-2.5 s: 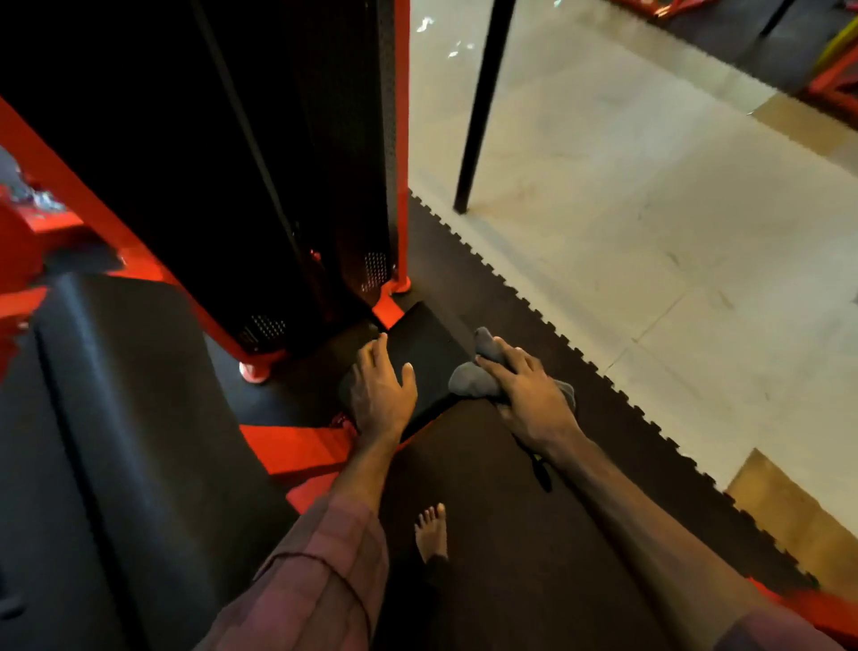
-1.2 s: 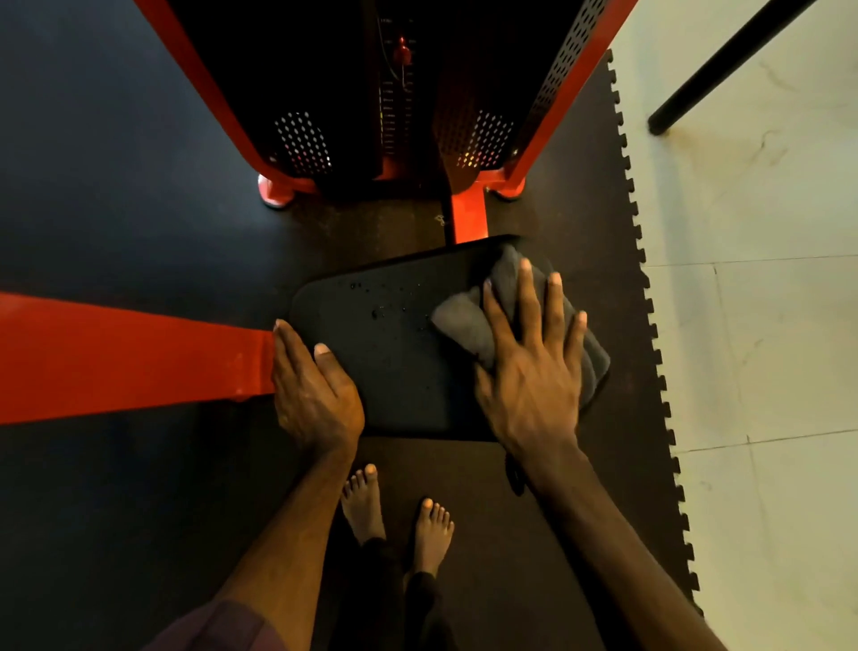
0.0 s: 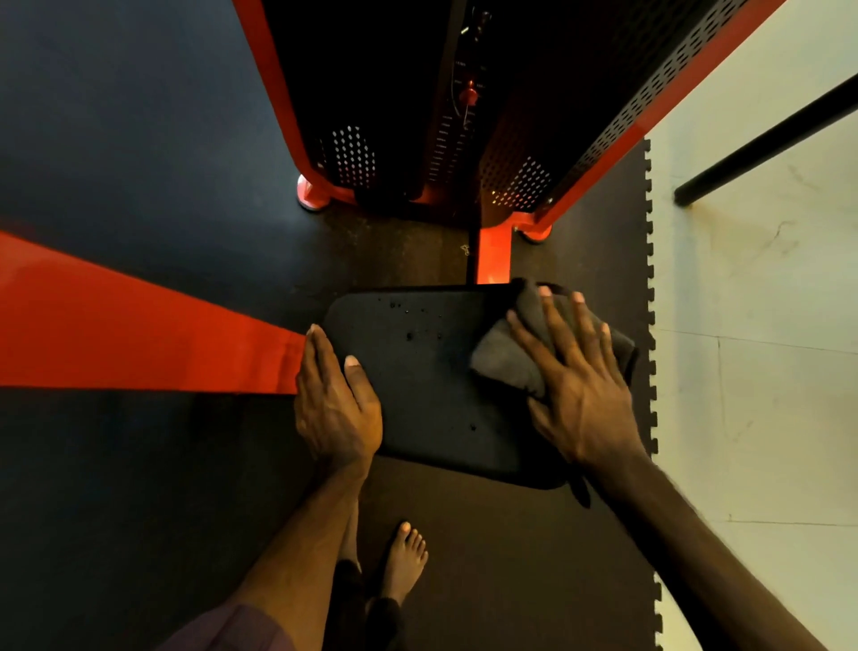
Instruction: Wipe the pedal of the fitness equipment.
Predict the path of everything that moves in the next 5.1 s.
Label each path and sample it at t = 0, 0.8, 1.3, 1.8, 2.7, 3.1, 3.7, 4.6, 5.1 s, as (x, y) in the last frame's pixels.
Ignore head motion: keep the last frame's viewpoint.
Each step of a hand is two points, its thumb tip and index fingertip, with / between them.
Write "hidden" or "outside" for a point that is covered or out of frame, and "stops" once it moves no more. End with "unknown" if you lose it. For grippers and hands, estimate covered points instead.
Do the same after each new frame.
gray cleaning cloth: (547, 346) (439, 311) (436, 338) (505, 368) (520, 441) (496, 461) (491, 448) (432, 383) (399, 338)
left hand: (350, 359)/(313, 334) (348, 361)/(314, 335) (348, 365)/(313, 336) (347, 360)/(312, 335) (343, 354)/(312, 327) (343, 353)/(312, 327) (343, 354)/(312, 329) (326, 406)/(307, 382) (344, 448)/(304, 415)
right hand: (520, 383)/(525, 307) (435, 359)/(402, 294) (438, 390)/(385, 328) (489, 410)/(452, 337) (502, 492)/(469, 420) (483, 505)/(436, 446) (479, 498)/(434, 427) (436, 426)/(380, 372) (407, 388)/(349, 340)

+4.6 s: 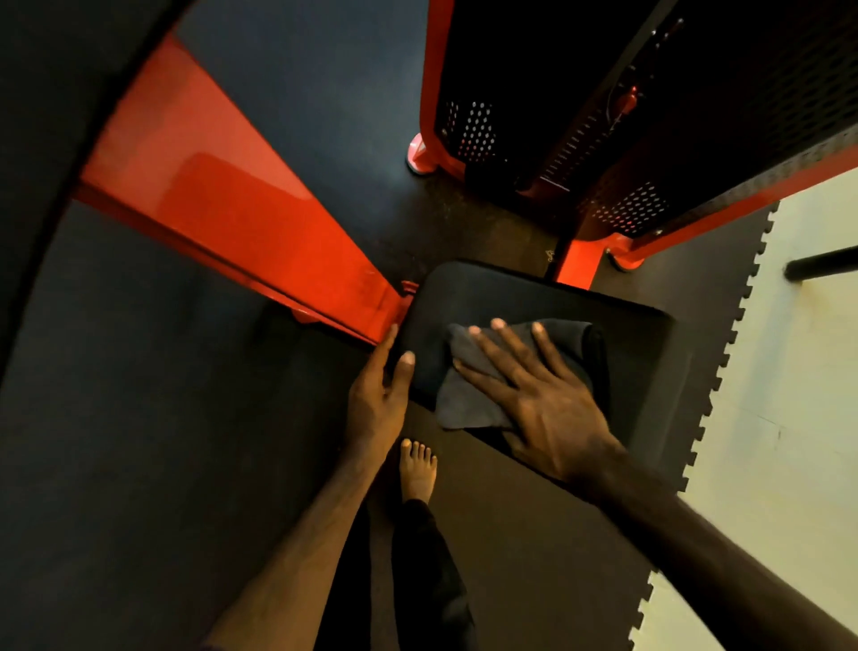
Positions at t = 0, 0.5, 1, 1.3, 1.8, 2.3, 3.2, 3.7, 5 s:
gray cleaning cloth: (517, 372) (500, 320) (494, 327) (446, 323) (425, 343) (394, 337) (492, 262) (641, 301) (656, 462)
left hand: (409, 359)/(396, 332) (417, 402)/(385, 360) (421, 414)/(387, 365) (415, 430)/(394, 380) (375, 443)/(361, 393) (382, 437)/(348, 417) (457, 319)/(439, 285) (571, 324)/(571, 288) (607, 338)/(613, 294)
right hand: (507, 412)/(473, 345) (490, 368)/(453, 306) (484, 368)/(448, 301) (427, 374)/(397, 308) (421, 406)/(380, 350) (374, 398)/(380, 355) (455, 266)/(464, 253) (602, 288)/(611, 266) (678, 441)/(667, 448)

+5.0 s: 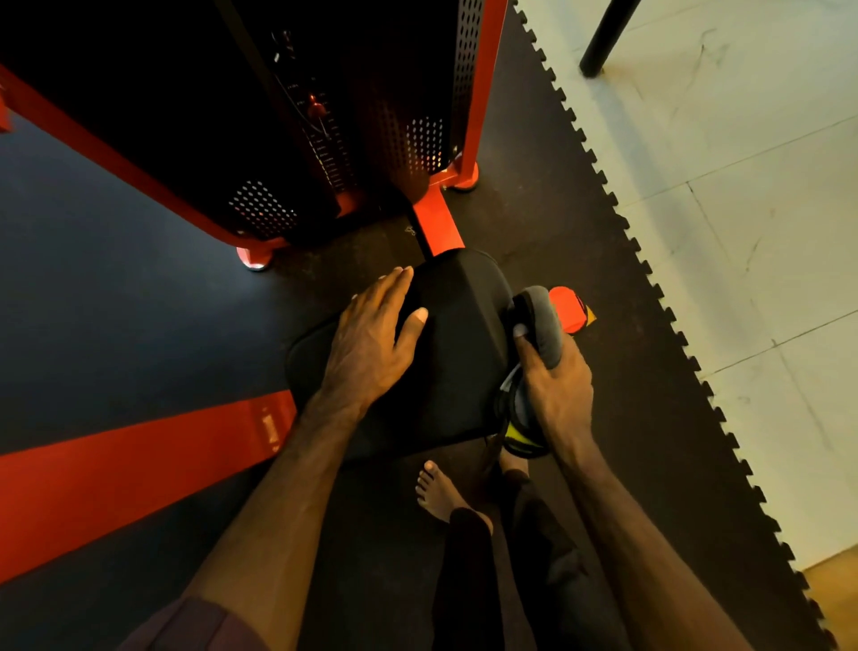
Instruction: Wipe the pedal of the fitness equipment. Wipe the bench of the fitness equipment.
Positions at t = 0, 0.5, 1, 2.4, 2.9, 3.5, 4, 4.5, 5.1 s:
gray cleaning cloth: (534, 356) (437, 456) (349, 549) (164, 441) hidden hidden outside outside outside
left hand: (419, 310)/(404, 270) (399, 322)/(387, 283) (270, 461)/(267, 438) outside/(32, 630) unknown

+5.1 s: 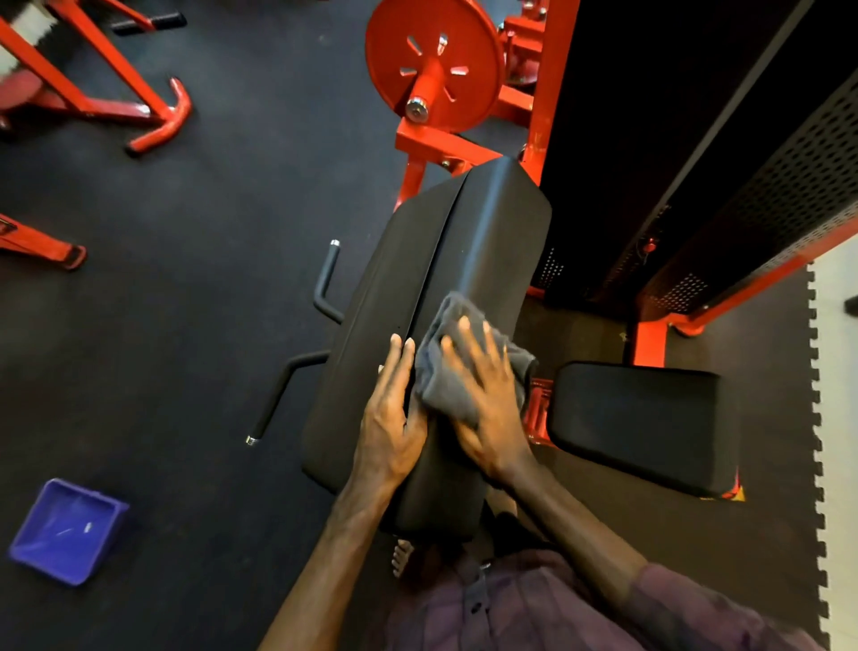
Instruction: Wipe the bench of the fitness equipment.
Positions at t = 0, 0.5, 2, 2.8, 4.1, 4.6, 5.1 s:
gray cleaning cloth: (464, 360) (476, 360) (510, 251) (521, 226) (534, 194) (516, 165) (488, 168)
left hand: (420, 381)/(403, 341) (426, 366)/(409, 329) (462, 314)/(428, 282) (471, 282)/(426, 254) (489, 259)/(435, 229) (490, 260)/(432, 230) (488, 267)/(420, 243)
right hand: (445, 390)/(452, 338) (466, 388)/(469, 335) (480, 264)/(499, 219) (495, 241)/(512, 193) (520, 203)/(536, 163) (501, 168)/(510, 140) (497, 195)/(458, 170)

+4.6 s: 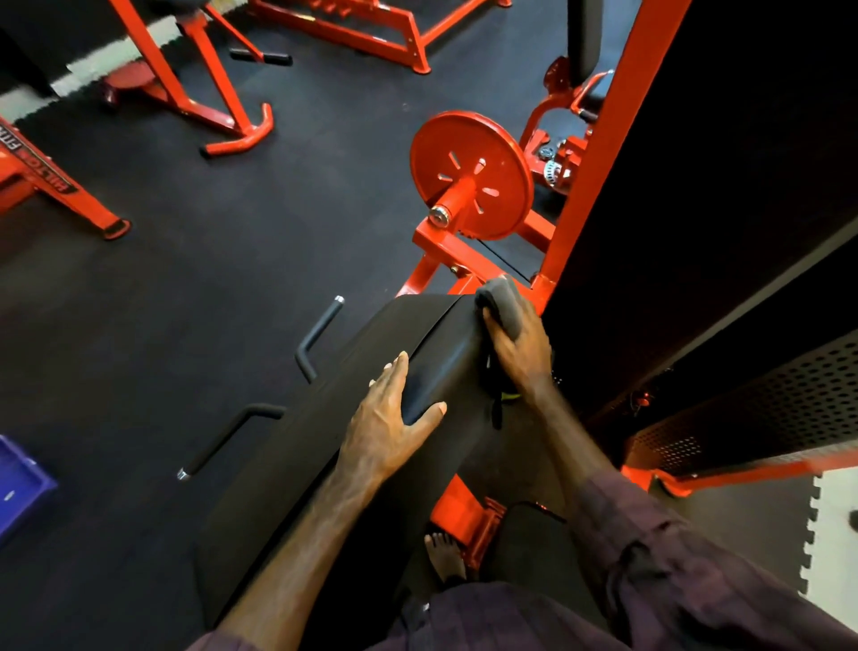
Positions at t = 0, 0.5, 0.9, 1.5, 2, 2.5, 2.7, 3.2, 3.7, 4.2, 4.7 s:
gray cleaning cloth: (503, 311) (473, 307) (469, 321) (447, 370) (443, 357) (410, 389) (392, 427) (362, 454) (332, 490) (258, 592) (174, 611)
left hand: (442, 405)/(398, 353) (436, 414)/(381, 363) (421, 430)/(363, 377) (408, 445)/(350, 390) (399, 460)/(342, 405) (353, 515)/(302, 460) (339, 537)/(300, 482) (282, 608)/(259, 535) (273, 640)/(237, 563) outside/(187, 620) outside/(188, 623)
right hand: (485, 312)/(504, 284) (473, 337)/(445, 299) (466, 369)/(435, 328) (444, 402)/(416, 362) (434, 385)/(416, 349) (406, 440)/(382, 394) (394, 462)/(369, 415) (353, 494)/(337, 439) (322, 554)/(307, 487) outside/(238, 584) outside/(146, 595)

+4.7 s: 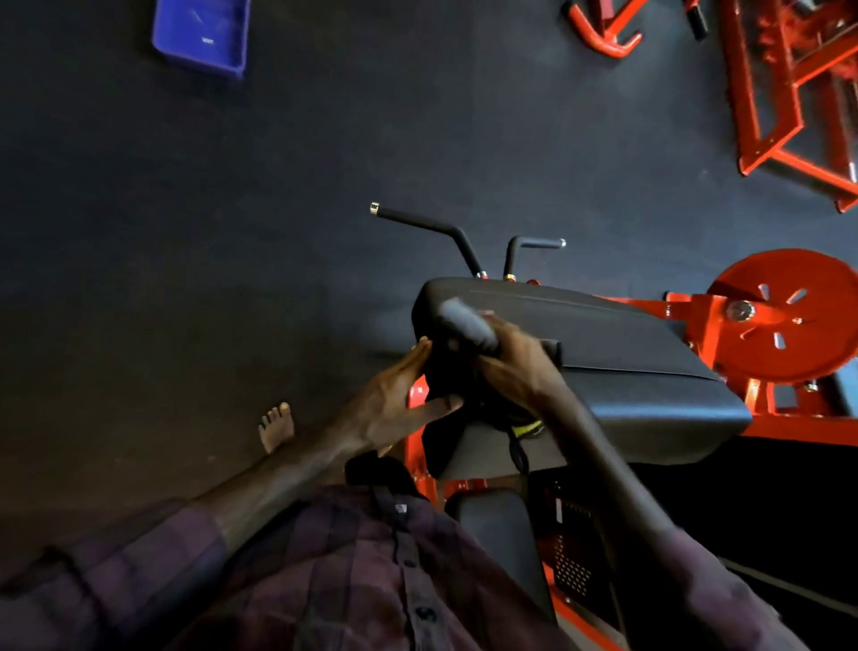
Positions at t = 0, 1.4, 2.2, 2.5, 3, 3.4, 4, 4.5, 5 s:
gray cleaning cloth: (483, 338) (521, 332) (544, 341) (543, 327) (554, 330) (564, 326) (604, 346) (618, 334) (629, 336)
left hand: (451, 393)/(433, 338) (447, 309)/(429, 289) (471, 300)/(456, 278) (477, 301)/(463, 278) (482, 303)/(475, 278) (493, 301)/(485, 278) (502, 299)/(495, 278) (521, 304)/(514, 283) (541, 303)/(532, 282)
right hand: (452, 344)/(453, 300) (523, 362)/(499, 312) (545, 371)/(516, 320) (527, 353)/(508, 306) (545, 361)/(524, 312) (549, 354)/(532, 307) (597, 366)/(573, 319) (595, 351)/(586, 309) (613, 364)/(590, 319)

